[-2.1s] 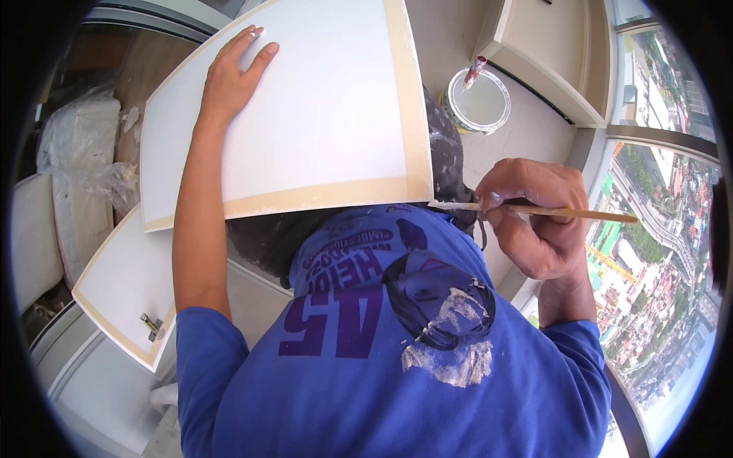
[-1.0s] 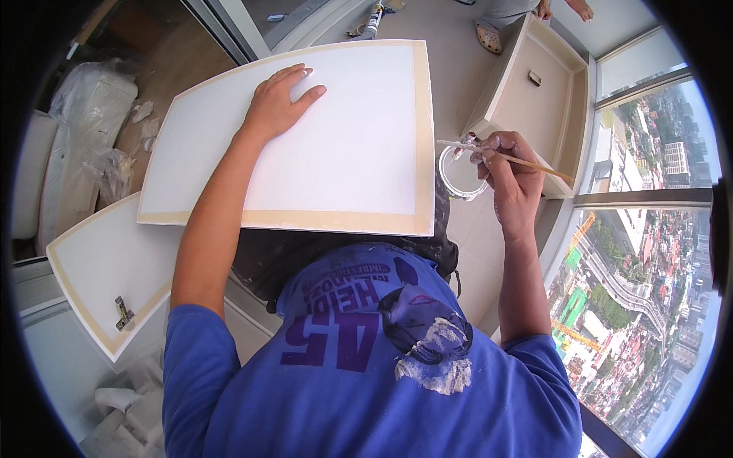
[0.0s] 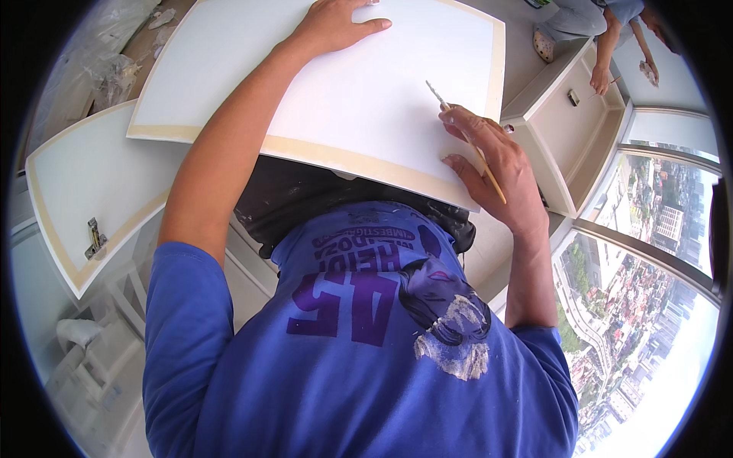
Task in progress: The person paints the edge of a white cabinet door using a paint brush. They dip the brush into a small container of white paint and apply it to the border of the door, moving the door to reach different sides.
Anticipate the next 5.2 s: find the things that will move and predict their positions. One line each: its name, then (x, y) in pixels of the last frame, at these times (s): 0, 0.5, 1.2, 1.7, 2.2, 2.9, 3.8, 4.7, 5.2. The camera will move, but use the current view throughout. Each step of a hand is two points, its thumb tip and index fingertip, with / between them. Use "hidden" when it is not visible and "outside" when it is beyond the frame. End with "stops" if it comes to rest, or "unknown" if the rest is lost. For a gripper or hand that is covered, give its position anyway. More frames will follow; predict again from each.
white cabinet door with taped border: (334, 74) (307, 76) (292, 78) (266, 66) (291, 55) (302, 51) (318, 70) (361, 68) (385, 60)
thin wooden paint brush: (468, 140) (470, 139) (478, 131) (475, 126) (477, 132) (475, 126) outside outside outside
left hand: (381, 23)/outside outside (222, 119)/(219, 104) (154, 118)/(147, 116) (185, 58)/(162, 58) (182, 69)/(163, 70) (172, 113)/(145, 108) (202, 59)/(185, 47) outside
right hand: (452, 158)/(449, 115) (456, 161)/(451, 117) (466, 153)/(461, 105) (463, 149)/(463, 100) (465, 149)/(469, 106) (465, 139)/(468, 93) outside outside outside

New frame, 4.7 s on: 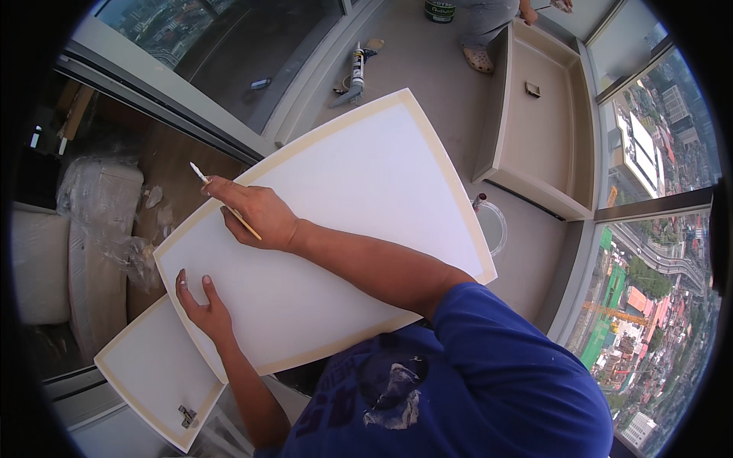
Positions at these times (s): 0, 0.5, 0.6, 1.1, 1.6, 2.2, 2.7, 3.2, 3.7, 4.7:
white cabinet door with taped border: (321, 235) (334, 219) (336, 219) (295, 240) (289, 254) (271, 268) (273, 274) (279, 273) (287, 265) (291, 249)
thin wooden paint brush: (226, 203) (228, 191) (229, 191) (250, 183) (244, 179) (250, 172) (262, 161) (265, 155) (262, 163) (263, 154)
left hand: (202, 278)/(183, 271) (210, 218)/(215, 204) (215, 217)/(220, 204) (231, 214)/(231, 206) (238, 215)/(237, 209) (239, 212)/(235, 208) (238, 204)/(238, 203) (235, 211)/(232, 210) (180, 404)/(176, 399) (197, 435)/(192, 442)
right hand: (233, 215)/(211, 192) (229, 204)/(214, 178) (229, 203)/(214, 177) (230, 189)/(226, 186) (242, 182)/(231, 180) (248, 173)/(235, 170) (255, 167)/(245, 158) (259, 162)/(250, 150) (253, 169)/(246, 156) (252, 163)/(251, 148)

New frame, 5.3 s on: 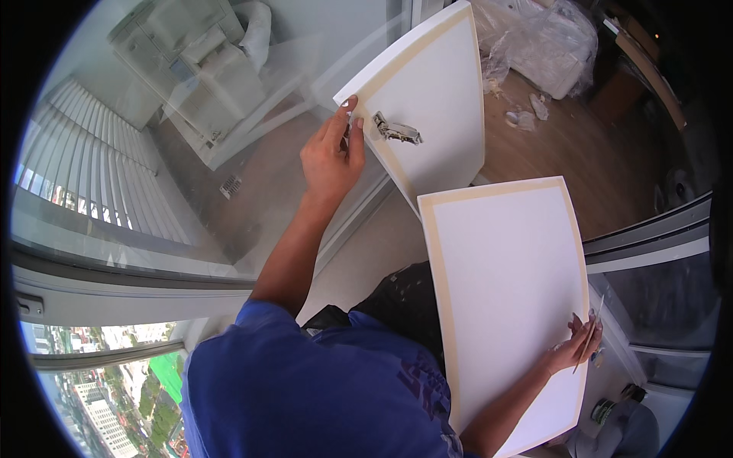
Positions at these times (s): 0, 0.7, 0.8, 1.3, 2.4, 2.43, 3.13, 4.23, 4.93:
left hand: (356, 121)/(349, 96) (368, 127)/(360, 93) (372, 129)/(365, 97) (389, 146)/(386, 130) (402, 206)/(418, 195) (402, 206)/(418, 195) (398, 218)/(418, 208) (410, 268)/(433, 267) (441, 289)/(451, 277)

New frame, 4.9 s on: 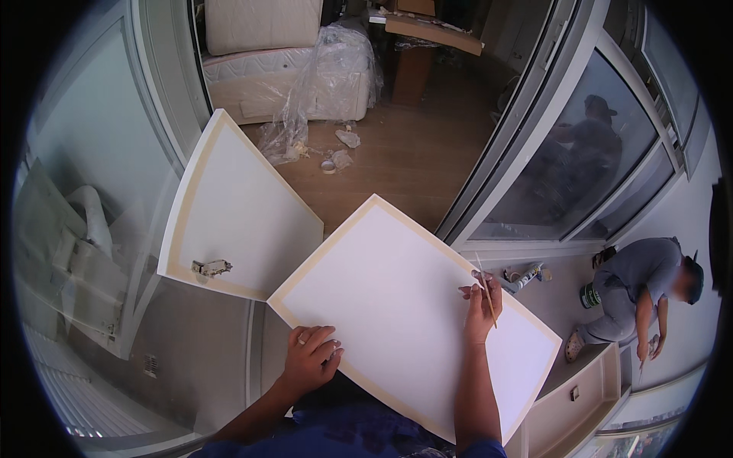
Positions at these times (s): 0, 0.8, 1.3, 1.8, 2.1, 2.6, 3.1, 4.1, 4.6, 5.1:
white cabinet door with taped border: (407, 321) (399, 332) (403, 329) (407, 335) (415, 342) (415, 347) (414, 347) (408, 347) (415, 342) (439, 329)
thin wooden paint brush: (486, 290) (492, 287) (492, 284) (496, 289) (497, 302) (501, 314) (501, 314) hidden hidden (477, 287)
left hand: (339, 353)/(339, 340) (324, 337)/(318, 316) (354, 365)/(353, 352) (361, 372)/(372, 337) (365, 373)/(374, 334) (362, 384)/(370, 337) (368, 391)/(387, 348) (408, 406)/(428, 377) (472, 457)/(506, 437) outside

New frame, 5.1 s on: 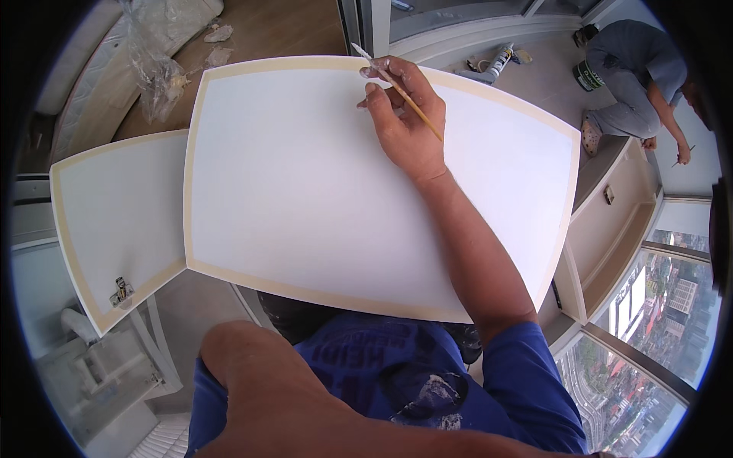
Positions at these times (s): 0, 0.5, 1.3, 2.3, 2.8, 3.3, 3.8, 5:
white cabinet door with taped border: (372, 181) (373, 178) (383, 182) (383, 181) (370, 176) (352, 179) (336, 177) (390, 178)
thin wooden paint brush: (399, 90) (400, 96) (382, 94) (408, 82) (409, 85) (423, 87) (505, 64) (523, 281)
left hand: outside outside outside (335, 60)/(333, 71) (344, 62)/(337, 79) (346, 53)/(356, 63) (365, 56)/(358, 75) (314, 52)/(305, 62)
right hand: (372, 90)/(378, 66) (372, 94)/(378, 71) (363, 97)/(365, 75) (384, 87)/(401, 52) (393, 87)/(401, 58) (407, 90)/(411, 60) (487, 65)/(498, 38) (523, 281)/(520, 275)

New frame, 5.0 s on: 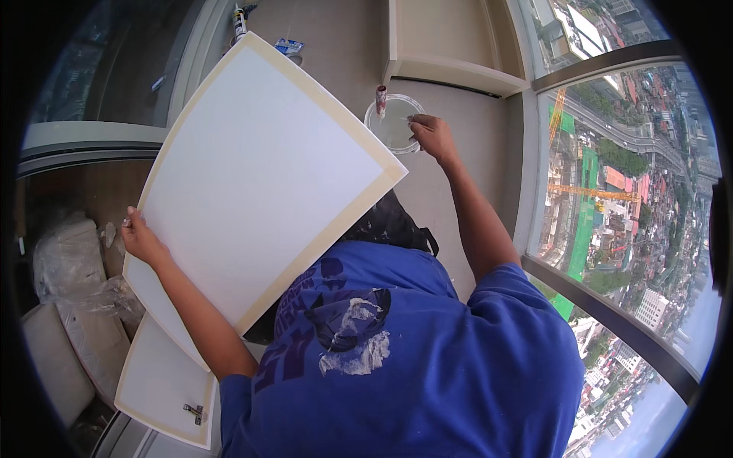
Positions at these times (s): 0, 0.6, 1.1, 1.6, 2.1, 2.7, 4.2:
white cabinet door with taped border: (246, 189) (251, 198) (250, 196) (256, 191) (255, 194) (244, 195) (230, 202)
thin wooden paint brush: (417, 123) (391, 124) (392, 120) (440, 135) (446, 139) (447, 58) (339, 4)
left hand: (130, 207)/(136, 212) (131, 209)/(137, 216) (130, 210)/(137, 215) (129, 210)/(136, 214) (129, 210)/(135, 212) (134, 204)/(141, 208) (132, 194)/(140, 194)
right hand: (414, 123)/(410, 121) (385, 123)/(387, 128) (387, 123)/(391, 126) (432, 136)/(431, 136) (438, 138)/(436, 140) (441, 57)/(433, 47) (319, 1)/(314, 1)

